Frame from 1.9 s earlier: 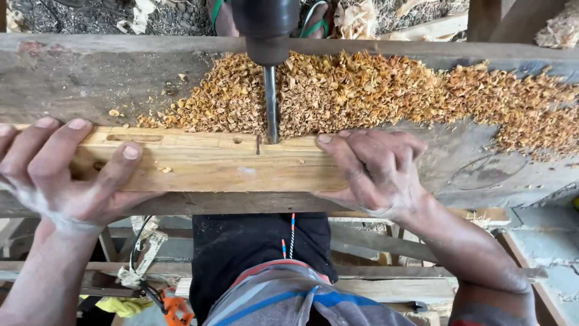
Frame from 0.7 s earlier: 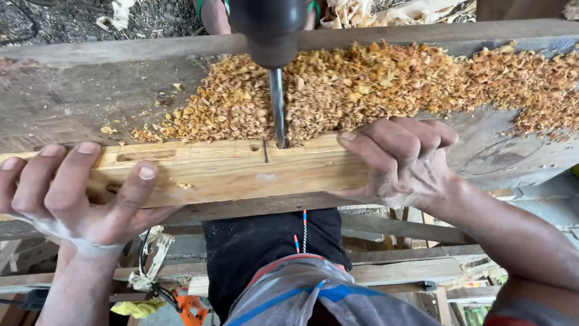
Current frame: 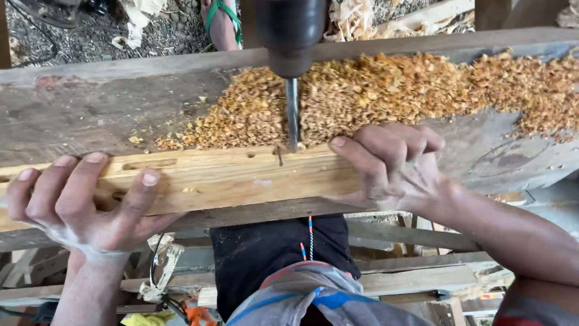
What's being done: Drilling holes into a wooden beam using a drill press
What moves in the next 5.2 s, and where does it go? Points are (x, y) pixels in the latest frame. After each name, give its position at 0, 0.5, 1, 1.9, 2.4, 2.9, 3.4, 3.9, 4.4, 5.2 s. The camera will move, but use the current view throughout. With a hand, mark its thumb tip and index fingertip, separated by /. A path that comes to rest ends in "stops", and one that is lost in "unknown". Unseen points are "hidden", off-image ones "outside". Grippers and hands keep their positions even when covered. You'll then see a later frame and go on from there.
long yellow wooden beam with mortise slots: (213, 178) (211, 181) (233, 194) (214, 182) (211, 180) (212, 176) (220, 186) (223, 172) (227, 177) (222, 174)
left hand: (183, 211)/(152, 166) (183, 219)/(142, 169) (193, 191)/(195, 185) (184, 185)/(173, 172) (181, 177)/(169, 165) (179, 174)/(168, 159) (181, 186)/(177, 176) (171, 171)/(179, 160) (199, 191)/(180, 168) (176, 176)/(176, 161)
right hand: (322, 199)/(347, 141) (309, 203)/(338, 143) (342, 211)/(365, 158) (319, 208)/(358, 150) (327, 207)/(361, 144) (321, 208)/(365, 139) (341, 205)/(362, 147) (341, 199)/(373, 137) stops

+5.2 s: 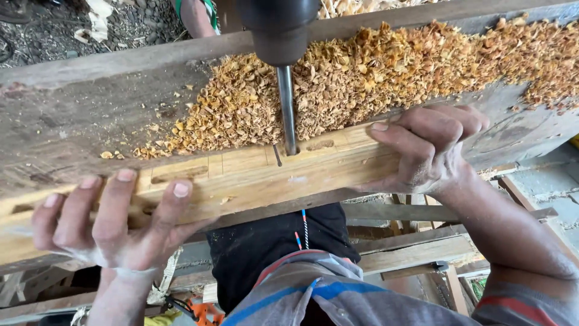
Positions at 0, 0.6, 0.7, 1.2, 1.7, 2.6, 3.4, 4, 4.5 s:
long yellow wooden beam with mortise slots: (226, 186) (229, 185) (227, 185) (227, 192) (223, 194) (220, 191) (219, 189) (212, 187) (217, 186)
left hand: (176, 193)/(175, 178) (218, 206)/(182, 181) (201, 200)/(176, 177) (185, 201)/(173, 185) (178, 207)/(169, 187) (171, 200)/(170, 183) (195, 212)/(167, 182) (196, 212)/(159, 182) (192, 204)/(161, 179)
right hand: (351, 196)/(385, 126) (353, 195)/(385, 126) (354, 192)/(383, 124) (343, 198)/(376, 134) (342, 204)/(367, 138) (334, 202)/(367, 136) (332, 201)/(366, 131) (335, 194)/(364, 126) (345, 196)/(370, 132)

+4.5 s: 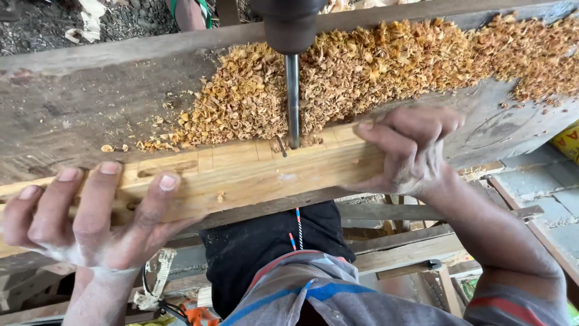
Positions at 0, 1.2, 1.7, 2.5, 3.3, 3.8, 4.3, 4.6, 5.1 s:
long yellow wooden beam with mortise slots: (219, 179) (232, 175) (235, 178) (61, 263) (194, 190) (199, 187) (184, 184) (186, 187) (209, 179)
left hand: (193, 198)/(162, 172) (193, 195)/(174, 176) (205, 186)/(181, 168) (154, 287)/(87, 231) (177, 186)/(150, 177) (194, 212)/(148, 171) (191, 215)/(133, 173) (194, 215)/(138, 174) (201, 192)/(164, 167)
right hand: (345, 189)/(370, 126) (349, 187)/(378, 128) (348, 188)/(384, 126) (323, 206)/(355, 139) (346, 190)/(370, 120) (361, 139)/(369, 120) (326, 188)/(354, 118) (339, 177)/(347, 124) (349, 181)/(379, 119)

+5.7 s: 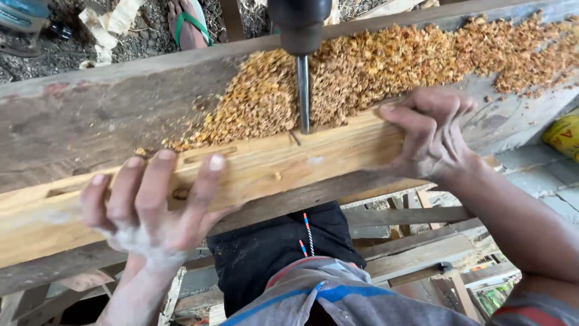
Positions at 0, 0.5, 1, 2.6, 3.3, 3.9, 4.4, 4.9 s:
long yellow wooden beam with mortise slots: (237, 174) (251, 256) outside outside outside outside outside outside
left hand: (230, 169)/(211, 154) (275, 285)/(230, 258) outside outside outside outside outside outside
right hand: (365, 165)/(396, 112) (353, 231)/(385, 208) outside outside outside outside outside outside

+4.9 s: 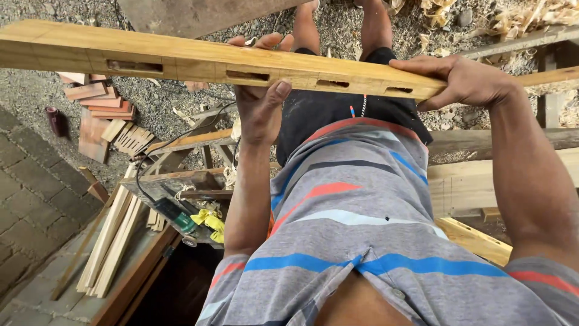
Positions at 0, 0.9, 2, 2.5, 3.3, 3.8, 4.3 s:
long yellow wooden beam with mortise slots: (213, 62) (246, 63) hidden hidden hidden hidden hidden
long yellow wooden beam with mortise slots: (475, 241) (475, 241) (475, 241) (475, 241) outside outside outside
left hand: (283, 83)/(246, 41) (294, 74)/(256, 32) unknown
right hand: (422, 111)/(393, 68) (424, 101)/(396, 56) (380, 20)/(384, 6) outside outside outside outside

